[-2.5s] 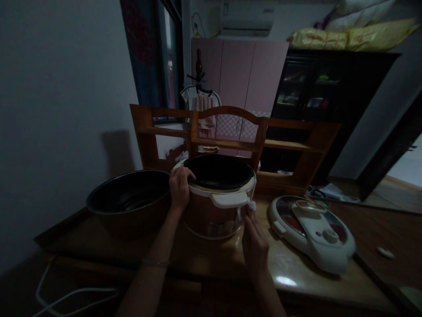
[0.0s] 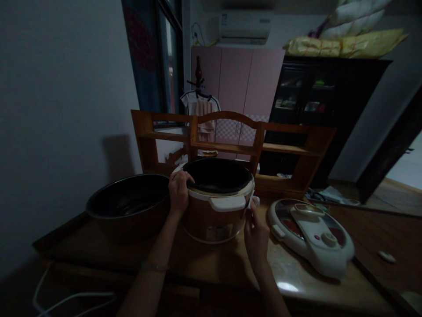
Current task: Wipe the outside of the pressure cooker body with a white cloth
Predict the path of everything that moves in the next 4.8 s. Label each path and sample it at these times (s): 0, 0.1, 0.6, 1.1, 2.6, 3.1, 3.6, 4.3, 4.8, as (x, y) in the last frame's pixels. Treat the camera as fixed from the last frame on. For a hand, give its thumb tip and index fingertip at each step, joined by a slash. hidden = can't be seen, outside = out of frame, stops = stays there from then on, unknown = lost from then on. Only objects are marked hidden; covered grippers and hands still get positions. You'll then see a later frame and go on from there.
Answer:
white cloth: (254, 202) (254, 202) (254, 202) (255, 202) (253, 202) (250, 212) (247, 221) (239, 230) (233, 237)

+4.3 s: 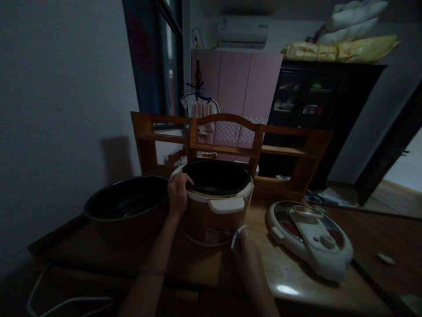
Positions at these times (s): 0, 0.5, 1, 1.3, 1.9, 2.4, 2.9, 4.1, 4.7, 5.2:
white cloth: (238, 233) (232, 240) (250, 221) (241, 222) (237, 222) (228, 226) (210, 230) (212, 241) (216, 243) (227, 240)

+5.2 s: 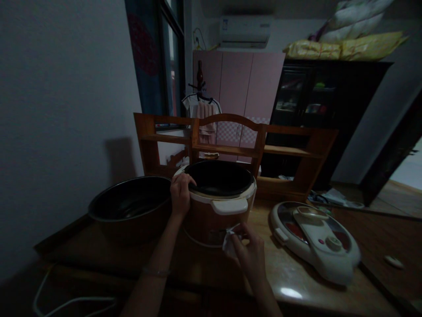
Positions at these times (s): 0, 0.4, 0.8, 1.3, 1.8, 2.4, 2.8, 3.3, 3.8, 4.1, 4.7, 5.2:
white cloth: (230, 241) (243, 233) (238, 242) (224, 246) (234, 236) (244, 234) (246, 225) (255, 202) (254, 208) (254, 207) (262, 197) (260, 199)
right hand: (235, 234)/(233, 236) (245, 230)/(244, 232) (243, 235)/(242, 235) (231, 241)/(230, 240) (243, 230)/(241, 235) (252, 231)/(251, 218) (251, 218)/(247, 212) (257, 203)/(256, 193) (256, 209)/(253, 202) (256, 209)/(253, 202) (258, 208)/(258, 194) (254, 214)/(256, 199)

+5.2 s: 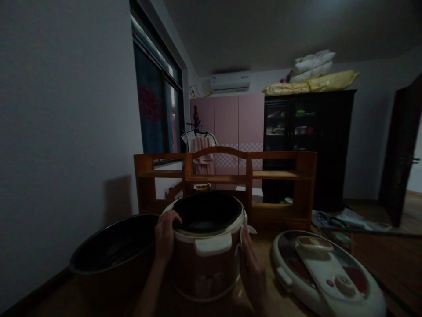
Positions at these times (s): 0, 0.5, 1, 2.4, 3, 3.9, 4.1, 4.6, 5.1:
white cloth: (248, 232) (244, 234) (244, 235) (239, 240) (241, 235) (241, 237) (239, 236) (238, 237) (242, 238)
right hand: (244, 250)/(242, 232) (243, 251)/(240, 233) (242, 251)/(240, 232) (243, 249)/(241, 231) (241, 255)/(236, 240) (245, 246)/(243, 228) (241, 259)/(232, 243) (241, 253)/(236, 237) (246, 244)/(245, 228)

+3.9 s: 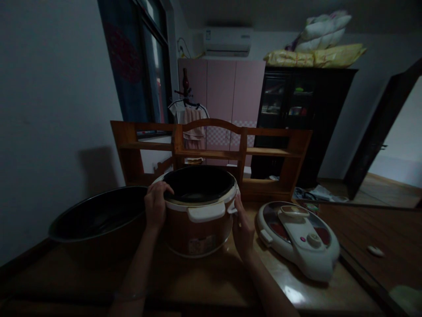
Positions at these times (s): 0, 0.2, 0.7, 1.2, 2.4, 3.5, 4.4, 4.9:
right hand: (237, 215)/(236, 200) (232, 225)/(226, 212) (233, 221)/(229, 207) (237, 213)/(237, 199) (229, 224)/(223, 212) (237, 214)/(237, 199) (236, 214)/(237, 199) (238, 216)/(236, 203)

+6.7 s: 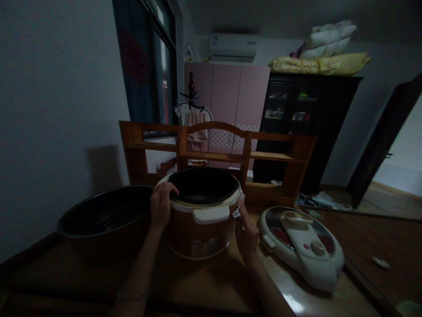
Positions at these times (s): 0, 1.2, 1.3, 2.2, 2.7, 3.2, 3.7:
white cloth: (238, 210) (238, 212) (239, 213) (233, 234) (232, 249) (237, 224) (235, 230)
right hand: (240, 218)/(241, 203) (239, 217)/(238, 204) (239, 217)/(238, 206) (235, 248)/(231, 234) (239, 247)/(231, 243) (235, 239)/(230, 223) (233, 246)/(226, 232)

